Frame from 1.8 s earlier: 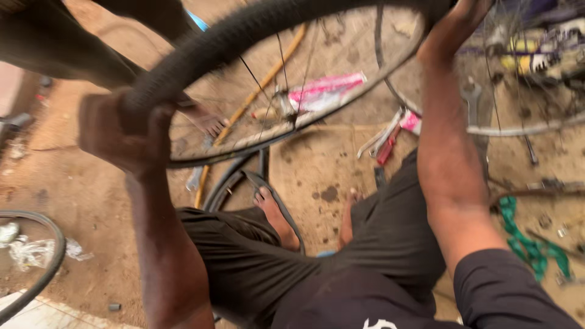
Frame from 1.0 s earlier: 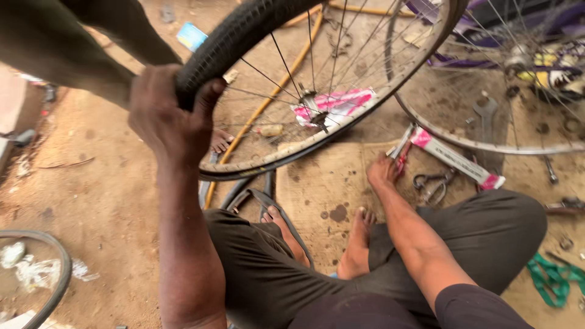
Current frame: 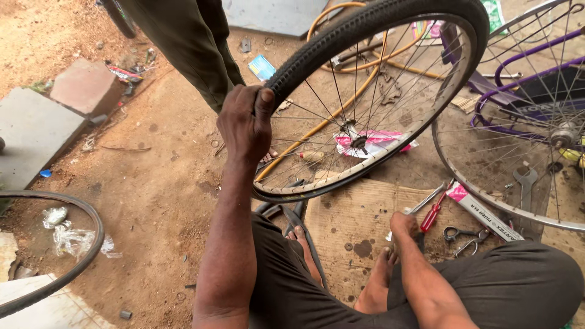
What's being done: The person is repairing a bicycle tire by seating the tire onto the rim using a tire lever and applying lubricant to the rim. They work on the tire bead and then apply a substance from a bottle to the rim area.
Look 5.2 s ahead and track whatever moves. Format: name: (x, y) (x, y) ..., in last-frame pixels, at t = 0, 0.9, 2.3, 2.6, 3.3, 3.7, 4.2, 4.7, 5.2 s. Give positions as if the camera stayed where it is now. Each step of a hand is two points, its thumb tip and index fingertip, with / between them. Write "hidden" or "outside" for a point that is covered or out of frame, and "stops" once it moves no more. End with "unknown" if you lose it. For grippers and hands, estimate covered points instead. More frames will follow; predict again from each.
bicycle wheel with black tire: (358, 114) (386, 125) (385, 123) (395, 135) (405, 139) (401, 136) (387, 131) (364, 124) (343, 127)
metal tire lever: (390, 234) (342, 147) (335, 222) (285, 151) (280, 134) (278, 126) (279, 148) (279, 162) (251, 170)
left hand: (268, 94)/(262, 100) (310, 128)/(293, 124) (311, 134)/(302, 126) (312, 139)/(313, 120) (419, 63)/(371, 62) (404, 52)/(351, 71) (367, 57)/(319, 64) (298, 103)/(269, 104) (266, 114)/(243, 124)
right hand: (394, 214)/(399, 216) (347, 151)/(332, 141) (336, 145)/(317, 152) (312, 107)/(289, 108) (310, 134)/(283, 117) (269, 76)/(241, 79) (225, 212)/(222, 207) (286, 173)/(276, 164) (257, 183)/(248, 178)

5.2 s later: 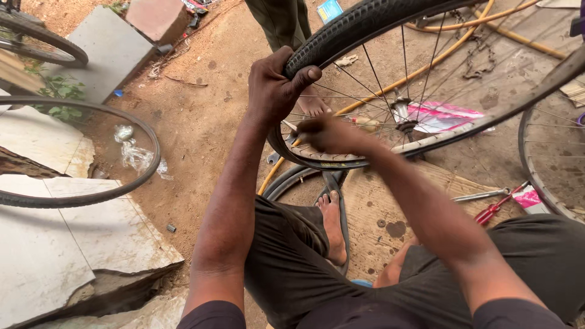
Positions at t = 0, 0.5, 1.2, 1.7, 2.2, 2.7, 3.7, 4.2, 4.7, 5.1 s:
bicycle wheel with black tire: (404, 101) (399, 108) (417, 105) (418, 104) (422, 114) (431, 113) (437, 110) (448, 115) (458, 135) (451, 134)
metal tire lever: (294, 129) (302, 131) (312, 134) (290, 140) (268, 130) (297, 172) (308, 183) (313, 188) (325, 175) (350, 163)
left hand: (321, 72)/(295, 79) (344, 64)/(311, 60) (333, 74)/(311, 76) (334, 69)/(321, 69) (342, 85)/(329, 76) (339, 76)/(318, 82) (363, 80)/(337, 84) (348, 73)/(328, 77) (392, 57)/(353, 65) (352, 80)/(330, 73)
right hand: (298, 143)/(291, 136) (228, 154)/(219, 144) (323, 145)/(319, 138) (283, 150)/(278, 142) (255, 108)/(238, 114) (294, 179)/(297, 178) (259, 136)/(253, 127) (313, 194)/(318, 192) (333, 189)/(332, 182) (349, 171)/(346, 162)

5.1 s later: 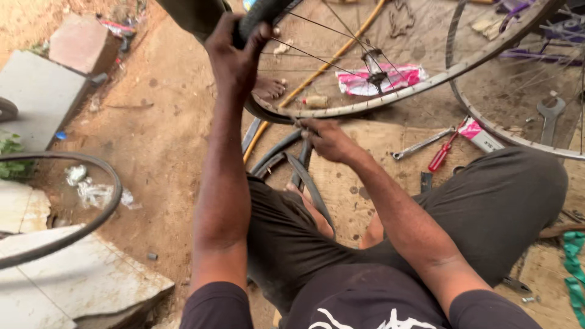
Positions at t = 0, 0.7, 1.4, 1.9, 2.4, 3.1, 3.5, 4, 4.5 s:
bicycle wheel with black tire: (375, 62) (345, 53) (350, 43) (366, 59) (364, 60) (327, 52) (349, 48) (344, 55) (350, 53)
metal tire lever: (302, 125) (252, 97) (271, 150) (281, 179) (280, 105) (269, 89) (263, 102) (255, 117) (270, 105)
left hand: (270, 30)/(253, 35) (247, 84)/(241, 69) (253, 40)/(252, 59) (266, 47)/(255, 44) (279, 37)/(255, 36) (261, 31)/(249, 43) (281, 35)/(261, 54) (242, 49)/(239, 56) (253, 43)/(244, 59)
right hand: (303, 133)/(299, 126) (262, 103)/(253, 97) (200, 87)/(189, 89) (276, 183)/(281, 181) (286, 119)/(281, 116) (275, 98)/(273, 96) (208, 121)/(204, 122) (249, 122)/(246, 120) (281, 113)/(273, 108)

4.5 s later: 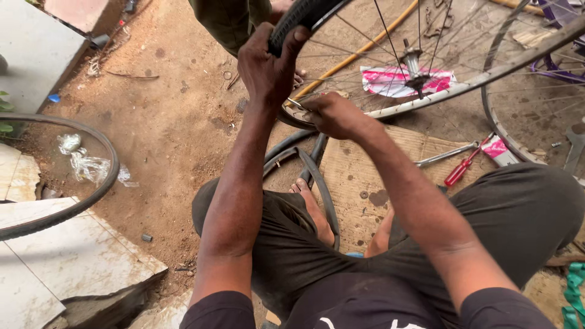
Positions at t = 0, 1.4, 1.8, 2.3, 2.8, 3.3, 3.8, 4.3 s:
bicycle wheel with black tire: (413, 66) (415, 56) (420, 62) (406, 58) (397, 53) (392, 59) (397, 63) (399, 53)
metal tire lever: (298, 105) (292, 168) (290, 145) (287, 106) (286, 137) (286, 162) (291, 116) hidden
left hand: (300, 38)/(281, 53) (292, 43)/(276, 58) (321, 24)/(296, 30) (290, 39)/(279, 40) (289, 42)/(279, 52) (272, 42)/(264, 58) (280, 47)/(273, 57) (296, 28)/(282, 51)
right hand: (309, 117)/(300, 108) (293, 175)/(295, 168) (302, 144)/(296, 137) (303, 114)/(300, 113) (223, 143)/(216, 142) (286, 169)/(288, 163) (306, 120)/(295, 117) (244, 150)/(239, 146)

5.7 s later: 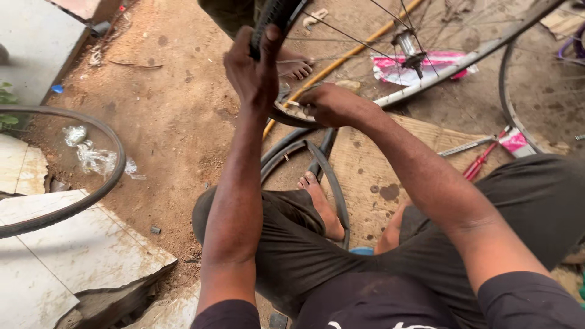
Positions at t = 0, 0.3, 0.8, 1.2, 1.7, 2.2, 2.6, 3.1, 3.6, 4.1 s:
bicycle wheel with black tire: (409, 48) (398, 45) (398, 40) (393, 40) (396, 40) (401, 55) (410, 43) (416, 50) (420, 46) (422, 42)
metal tire lever: (295, 104) (287, 108) (277, 124) (275, 134) (309, 125) (296, 116) (309, 137) (321, 158) (314, 112) (309, 107)
left hand: (273, 37)/(262, 56) (270, 37)/(261, 56) (270, 17)/(273, 39) (255, 36)/(257, 59) (268, 39)/(261, 59) (284, 52)/(275, 61) (298, 30)/(284, 53) (304, 48)/(292, 56) (291, 53)/(288, 63) (296, 51)/(288, 63)
right hand: (308, 110)/(304, 109) (310, 110)/(311, 118) (268, 143)/(266, 145) (259, 148)/(260, 147) (321, 134)/(313, 127) (320, 110)/(321, 118) (258, 152)/(256, 146) (319, 162)/(320, 153) (329, 118)/(330, 119) (326, 100)/(337, 109)

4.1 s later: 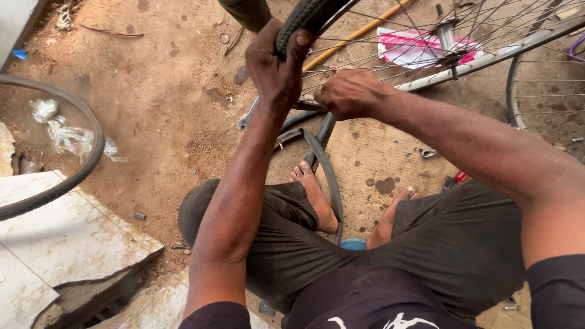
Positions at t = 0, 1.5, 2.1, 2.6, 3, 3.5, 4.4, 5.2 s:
bicycle wheel with black tire: (447, 41) (445, 48) (450, 49) (459, 54) (450, 62) (476, 50) (458, 61) (458, 67)
metal tire lever: (309, 99) (324, 120) (319, 108) (317, 114) (315, 118) (338, 145) (329, 110) (326, 115)
left hand: (303, 40)/(290, 51) (305, 40)/(294, 49) (319, 55)/(301, 62) (333, 34)/(310, 51) (320, 56)/(298, 65) (357, 57)/(321, 56) (370, 58)/(337, 45) (364, 52)/(333, 44)
right hand: (327, 92)/(339, 103) (337, 126)/(339, 125) (332, 104)/(336, 110) (290, 110)/(285, 110) (309, 127)/(318, 124) (335, 140)/(332, 137) (346, 111)/(350, 112) (322, 114)/(325, 106)

